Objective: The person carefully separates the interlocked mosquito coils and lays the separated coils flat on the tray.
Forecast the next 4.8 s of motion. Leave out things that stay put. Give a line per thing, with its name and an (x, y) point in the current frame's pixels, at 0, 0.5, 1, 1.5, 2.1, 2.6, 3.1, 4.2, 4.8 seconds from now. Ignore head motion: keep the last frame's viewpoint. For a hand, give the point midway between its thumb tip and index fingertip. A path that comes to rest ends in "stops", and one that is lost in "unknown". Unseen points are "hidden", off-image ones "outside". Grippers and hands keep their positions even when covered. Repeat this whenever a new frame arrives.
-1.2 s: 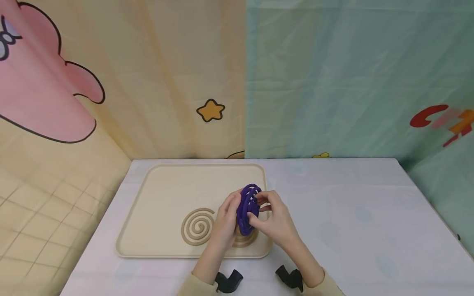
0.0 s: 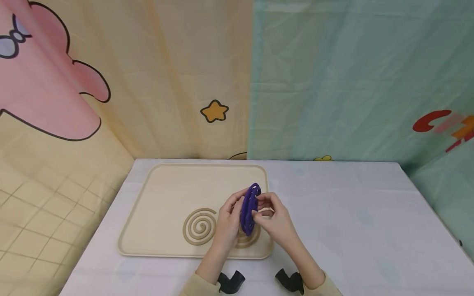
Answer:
purple mosquito coil: (247, 210) (243, 204) (235, 201) (232, 199) (236, 200) (235, 197) (221, 196) (202, 187) (205, 186)
purple mosquito coil: (253, 208) (263, 206) (270, 204) (268, 201) (274, 198) (278, 195) (275, 195) (266, 190) (259, 189)
left hand: (246, 194) (237, 190) (221, 189) (216, 189) (221, 191) (218, 193) (203, 189) (184, 183) (192, 178)
right hand: (253, 207) (260, 200) (277, 191) (275, 190) (283, 187) (289, 188) (286, 188) (277, 181) (269, 180)

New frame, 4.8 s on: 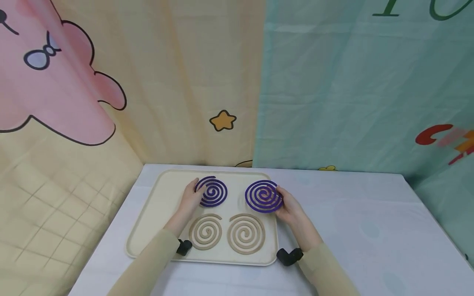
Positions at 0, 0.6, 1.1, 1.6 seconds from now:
purple mosquito coil: (264, 196) (253, 195) stops
left hand: (199, 183) (211, 215) stops
right hand: (274, 187) (260, 186) (260, 183) (248, 196)

